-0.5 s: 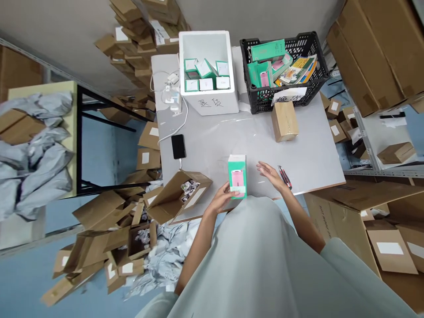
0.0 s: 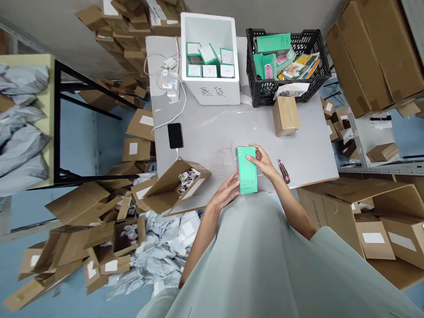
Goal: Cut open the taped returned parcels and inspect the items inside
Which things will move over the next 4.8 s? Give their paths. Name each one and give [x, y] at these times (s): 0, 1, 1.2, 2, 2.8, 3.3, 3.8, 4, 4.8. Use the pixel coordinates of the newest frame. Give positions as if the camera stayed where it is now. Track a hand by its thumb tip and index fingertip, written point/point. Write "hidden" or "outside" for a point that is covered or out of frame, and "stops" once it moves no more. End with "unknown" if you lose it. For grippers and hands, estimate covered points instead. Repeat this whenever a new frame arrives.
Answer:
green product box with pink bottle picture: [246, 170] [246, 178] [248, 178] [262, 170] [270, 175] [266, 176] [264, 179] stops
left hand: [240, 182]/[243, 172] [239, 193]/[241, 173] [242, 194]/[243, 174] [258, 190]/[250, 175] [267, 192]/[255, 173] [262, 192]/[254, 176] [254, 194]/[254, 182] [260, 193]/[251, 177] [256, 194]/[254, 182]
right hand: [246, 156]/[247, 146] [248, 164]/[254, 157] [252, 166]/[255, 157] [264, 156]/[263, 150] [276, 162]/[273, 153] [271, 165]/[271, 154] [274, 168]/[269, 157] [270, 167]/[269, 157] [273, 165]/[267, 156]

